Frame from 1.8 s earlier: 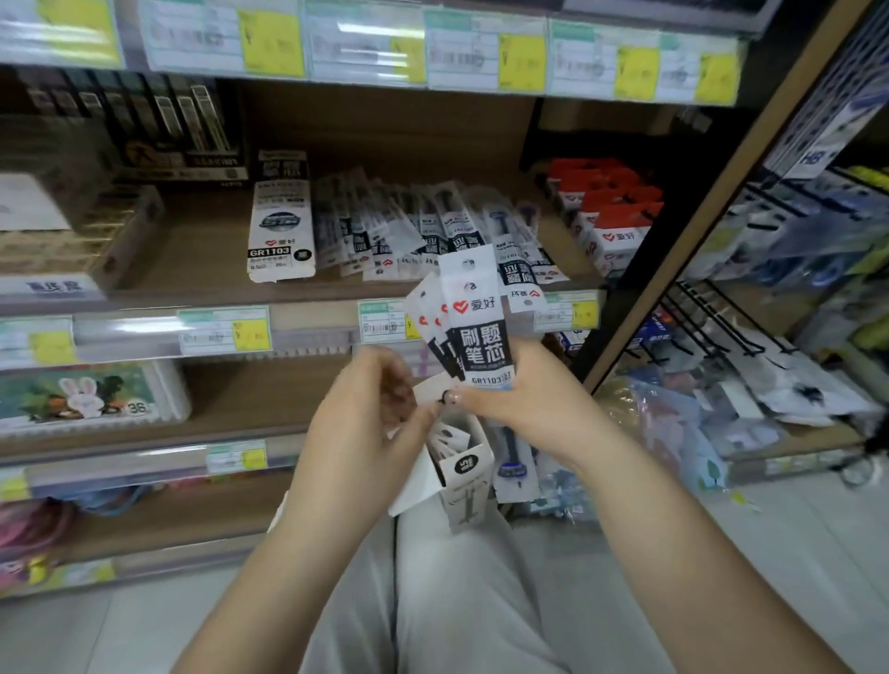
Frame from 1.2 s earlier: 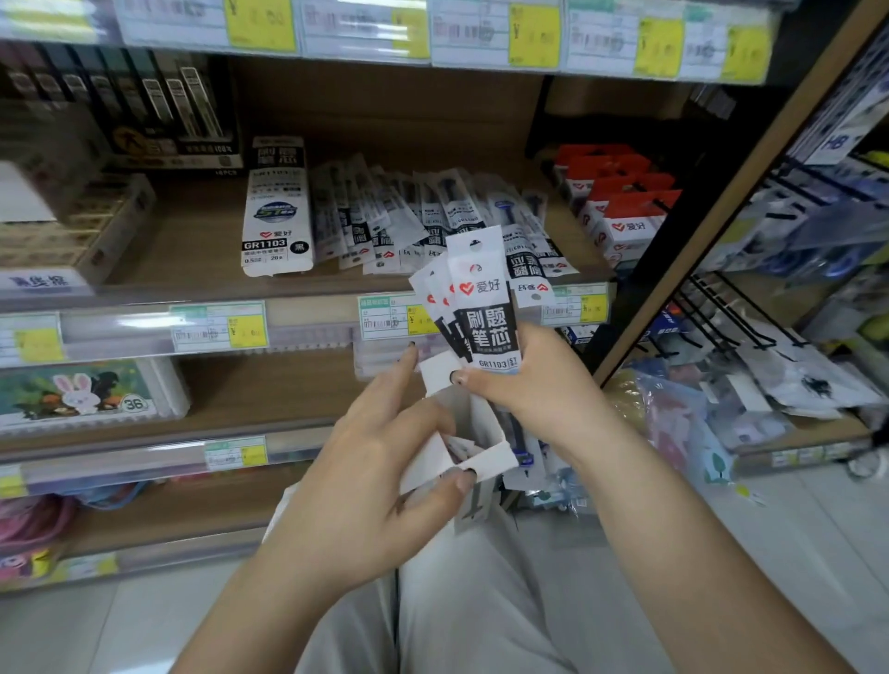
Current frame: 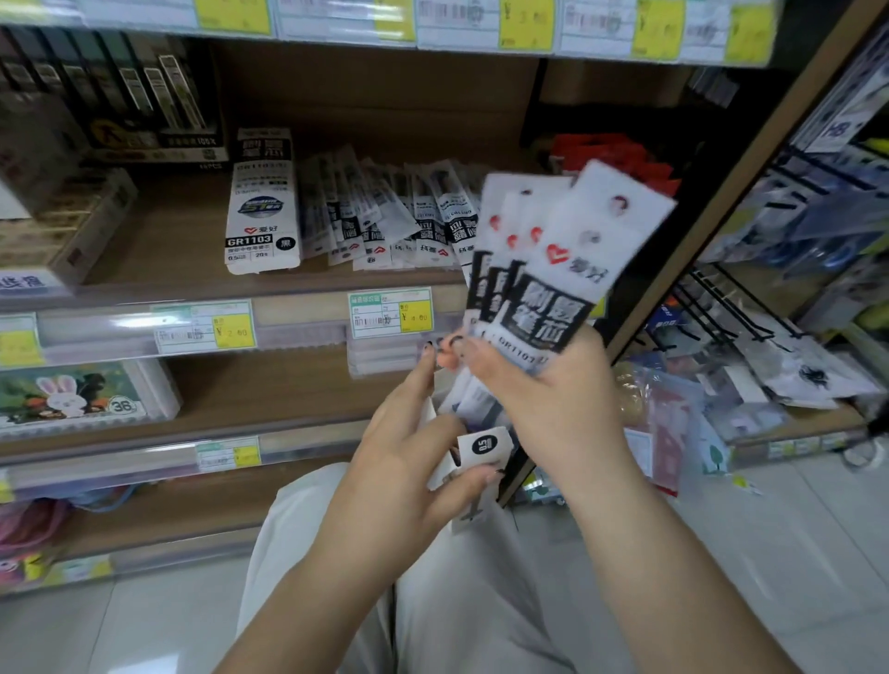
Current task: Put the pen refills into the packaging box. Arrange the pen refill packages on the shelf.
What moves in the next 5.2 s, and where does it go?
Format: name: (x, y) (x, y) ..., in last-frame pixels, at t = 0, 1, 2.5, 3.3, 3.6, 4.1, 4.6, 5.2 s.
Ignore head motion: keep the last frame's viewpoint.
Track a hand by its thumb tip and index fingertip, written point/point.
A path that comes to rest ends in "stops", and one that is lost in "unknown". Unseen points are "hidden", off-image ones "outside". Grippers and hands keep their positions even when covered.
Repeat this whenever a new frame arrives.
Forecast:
open white refill box: (475, 470) (465, 454) (14, 263) (169, 218) stops
bunch of pen refill packets: (535, 306) (453, 391) hidden hidden hidden hidden hidden hidden
bunch of pen refill packets: hidden hidden (312, 186) (332, 183) (339, 181) (376, 163) (412, 171) (392, 228)
left hand: (497, 456)/(478, 432) (481, 451)/(473, 411) (56, 258)/outside (224, 300)/(151, 258) (277, 284)/(277, 253) (280, 316)/(305, 297) (389, 324)/(394, 285) (426, 213)/(417, 222)
right hand: (456, 339)/(458, 322) (449, 390)/(459, 396) (382, 200)/(371, 197) (321, 232)/(333, 208) (364, 213)/(360, 208) (411, 174)/(412, 151) (482, 211)/(463, 183) (474, 257)/(466, 246)

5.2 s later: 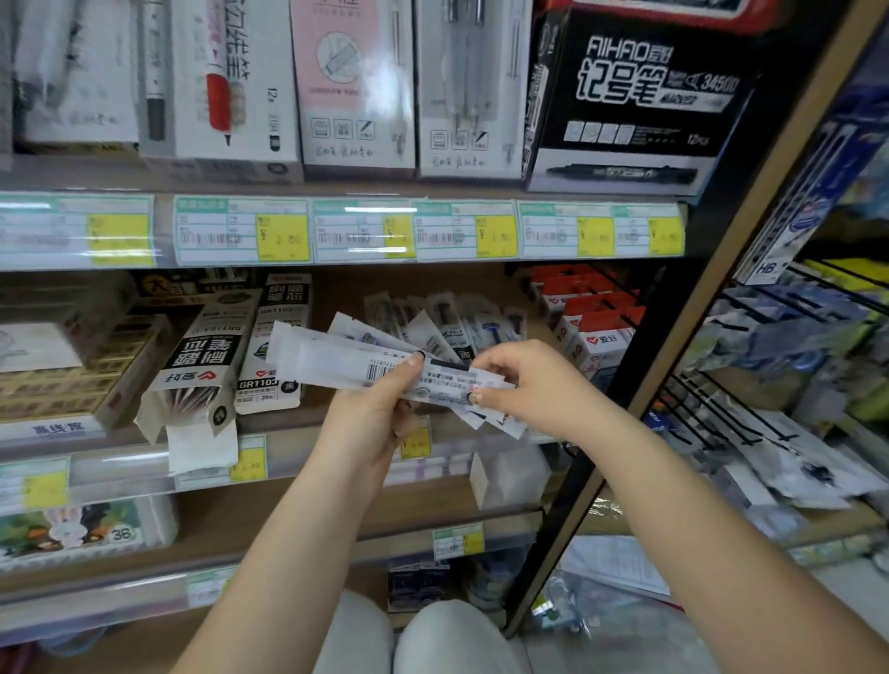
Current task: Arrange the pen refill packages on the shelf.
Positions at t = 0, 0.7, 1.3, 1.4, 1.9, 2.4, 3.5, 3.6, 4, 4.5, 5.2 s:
bunch of pen refill packets: (396, 370) (319, 386) (408, 428) (417, 421) (459, 420) (451, 450) (435, 439) (437, 446) (440, 455) (434, 443) (471, 415)
left hand: (425, 358)/(418, 365) (360, 356)/(361, 369) (414, 447)/(411, 459) (468, 460)/(461, 475) (424, 486)/(454, 491) (427, 496)/(453, 533) (417, 503)/(426, 535) (426, 508)/(421, 547) (391, 466)/(437, 526) (402, 466)/(430, 493) (447, 433)/(473, 467)
right hand: (468, 391)/(461, 383) (486, 338)/(507, 306) (433, 379)/(431, 384) (448, 375)/(442, 381) (456, 392)/(451, 374) (428, 420)/(423, 393) (496, 365)/(482, 381) (483, 355)/(462, 376) (449, 409)/(459, 386) (414, 409)/(398, 411) (466, 375)/(445, 368)

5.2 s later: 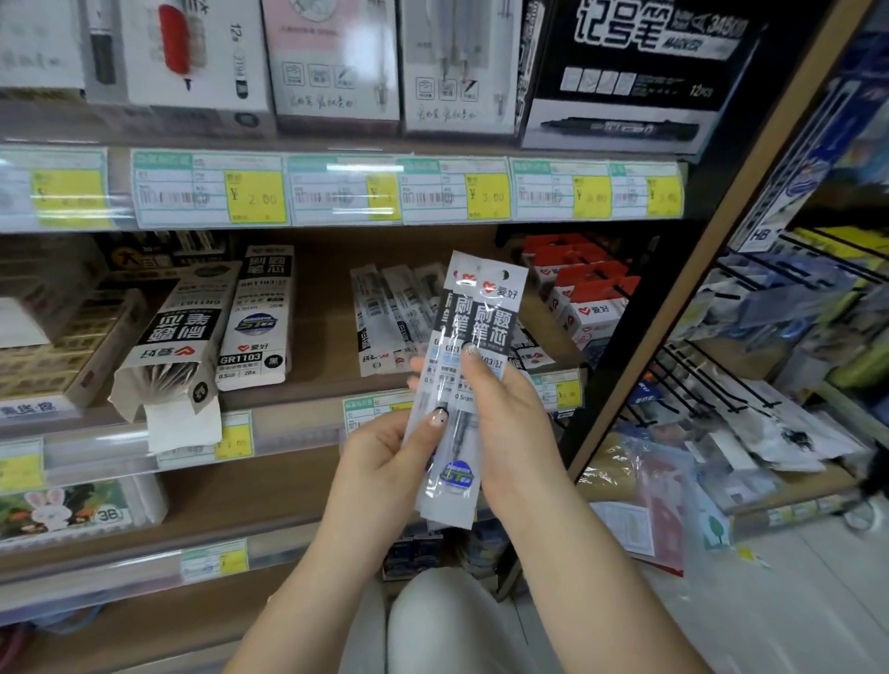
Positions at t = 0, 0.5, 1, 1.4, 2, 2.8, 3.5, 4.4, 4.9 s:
bunch of pen refill packets: (463, 386) (506, 383) (504, 375) (507, 374) (489, 388) (477, 391) (468, 400) (470, 392) (486, 370)
single pen refill packet: (372, 321) (372, 298) (375, 294) (365, 272) (354, 339) (432, 356) (426, 362) (444, 349) hidden
left hand: (437, 406)/(465, 439) (410, 337)/(393, 316) (379, 341)/(377, 330) (319, 300)/(329, 283) (318, 395)/(315, 382) (390, 432)/(394, 456) (424, 431)/(444, 454) (413, 414)/(451, 446) (389, 347)/(377, 335)
right hand: (457, 346)/(435, 339) (503, 348)/(487, 343) (500, 342)/(486, 338) (498, 344)/(485, 338) (487, 349)/(465, 346) (470, 349)/(456, 343) (462, 365)/(458, 346) (460, 366)/(462, 350) (484, 339)/(475, 329)

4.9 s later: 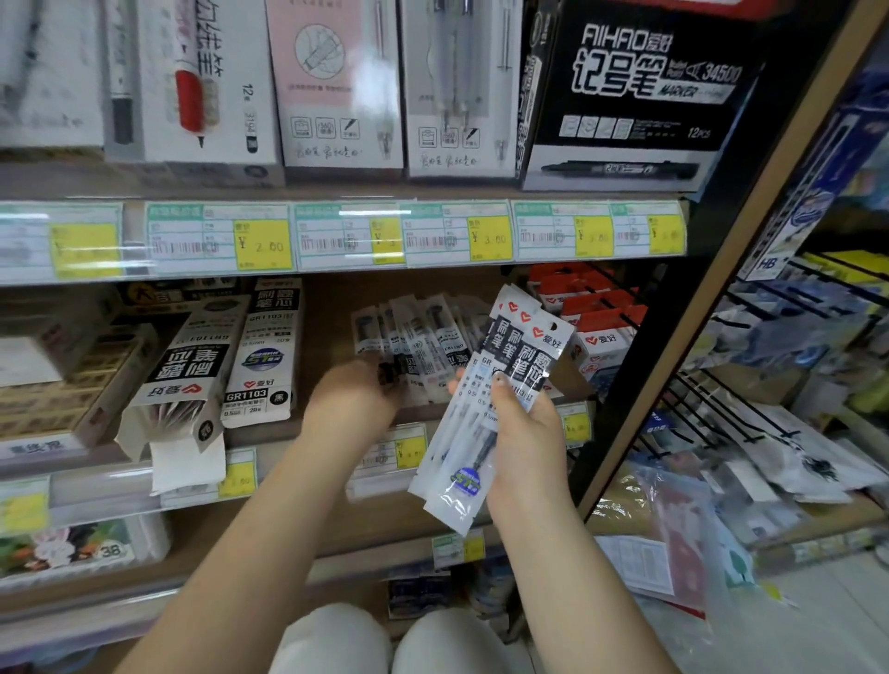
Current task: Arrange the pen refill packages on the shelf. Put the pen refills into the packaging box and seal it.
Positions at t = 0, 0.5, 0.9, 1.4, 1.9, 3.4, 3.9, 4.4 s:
open white refill box: (186, 375) (186, 375) (186, 375) (186, 375) (186, 375) (186, 380) (261, 470) (391, 628)
bunch of pen refill packets: (492, 406) (511, 406) (534, 424) (460, 475) (458, 468) (412, 440) (432, 426) (565, 457)
single pen refill packet: (369, 347) (361, 322) (344, 404) (404, 459) (409, 436) hidden hidden hidden
left hand: (395, 380)/(383, 368) (327, 362)/(334, 345) (287, 385)/(304, 387) (383, 420)/(411, 416) (417, 456)/(425, 415) (112, 426)/(134, 421) unknown
right hand: (490, 374)/(481, 364) (513, 374)/(500, 365) (524, 391)/(512, 381) (438, 435)/(423, 414) (434, 444)/(427, 409) (370, 427)/(360, 423) (386, 418)/(372, 413) (520, 434)/(525, 440)

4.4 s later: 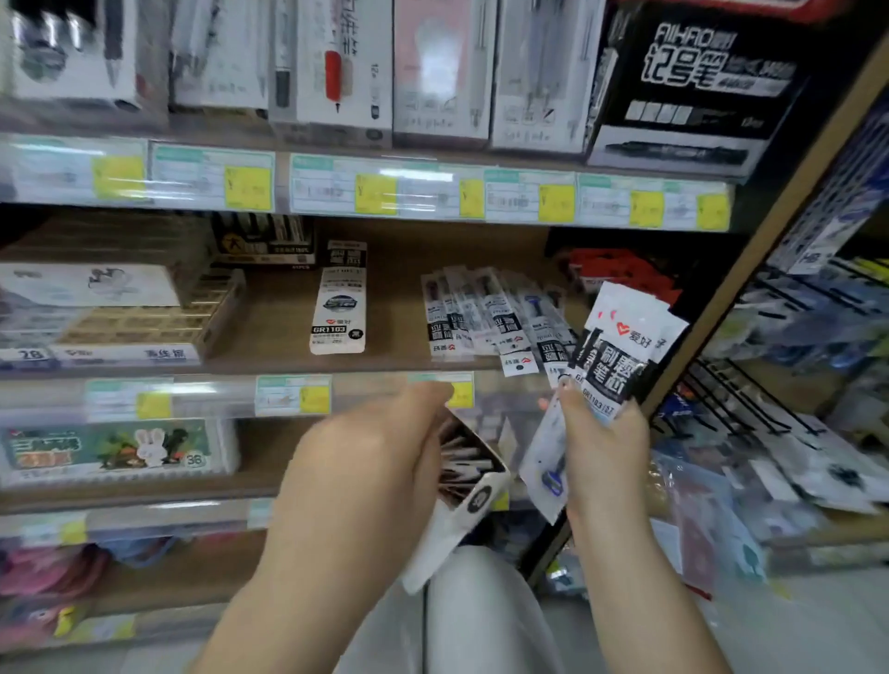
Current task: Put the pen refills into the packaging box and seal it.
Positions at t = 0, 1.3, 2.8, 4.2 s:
open white refill box: (456, 493) (505, 521) (531, 524) (531, 524)
bunch of pen refill packets: (600, 396) (556, 457) (597, 390) (532, 446)
left hand: (418, 422)/(440, 394) (519, 541)/(524, 486) (530, 530)/(512, 512) (538, 527)/(534, 485)
right hand: (561, 375)/(566, 379) (515, 460)/(513, 446) (517, 407)/(528, 397) (512, 464)/(502, 442)

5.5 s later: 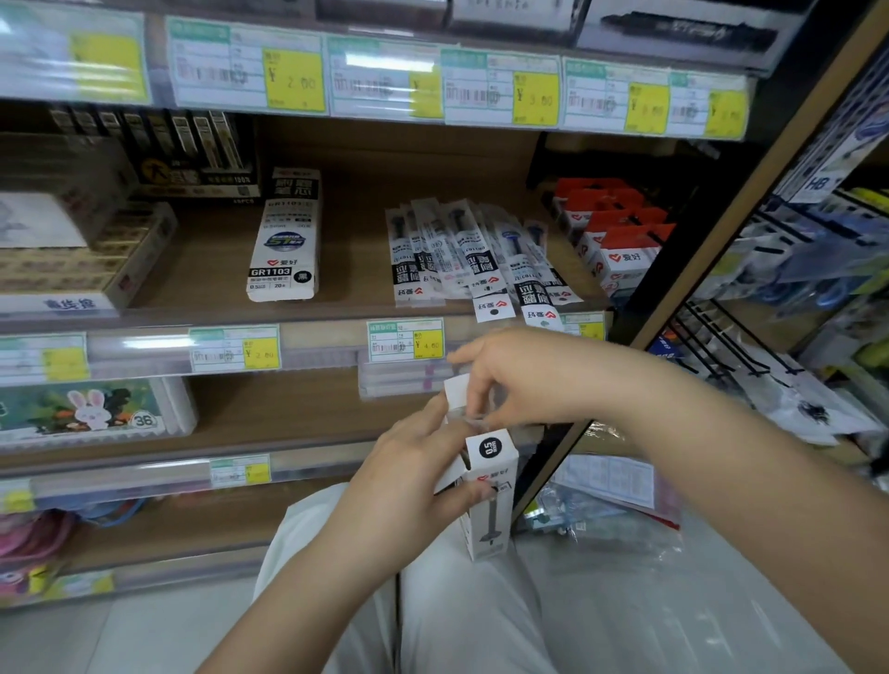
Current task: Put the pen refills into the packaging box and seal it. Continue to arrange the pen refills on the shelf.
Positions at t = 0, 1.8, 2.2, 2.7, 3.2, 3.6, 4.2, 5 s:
open white refill box: (483, 479) (88, 250) (196, 255) (176, 257) stops
closed white GR1103 refill box: (285, 239) (285, 239) (285, 239) (282, 221) (280, 235) stops
loose pen refill packets: (472, 258) (472, 258) (472, 258) (472, 258) (472, 258) (471, 245) (477, 241) (452, 254)
left hand: (496, 481)/(497, 429) (125, 276)/(109, 296) (230, 305)/(204, 291) (317, 311)/(289, 266) (430, 277)/(392, 246) (524, 245)/(434, 225) (443, 248)/(442, 236) (394, 272)/(448, 244)
right hand: (464, 415)/(467, 422) (447, 295)/(429, 281) (451, 299)/(438, 284) (479, 306)/(470, 291) (507, 308)/(501, 294) (542, 290)/(541, 258) (499, 306)/(512, 267) (491, 302)/(497, 238)

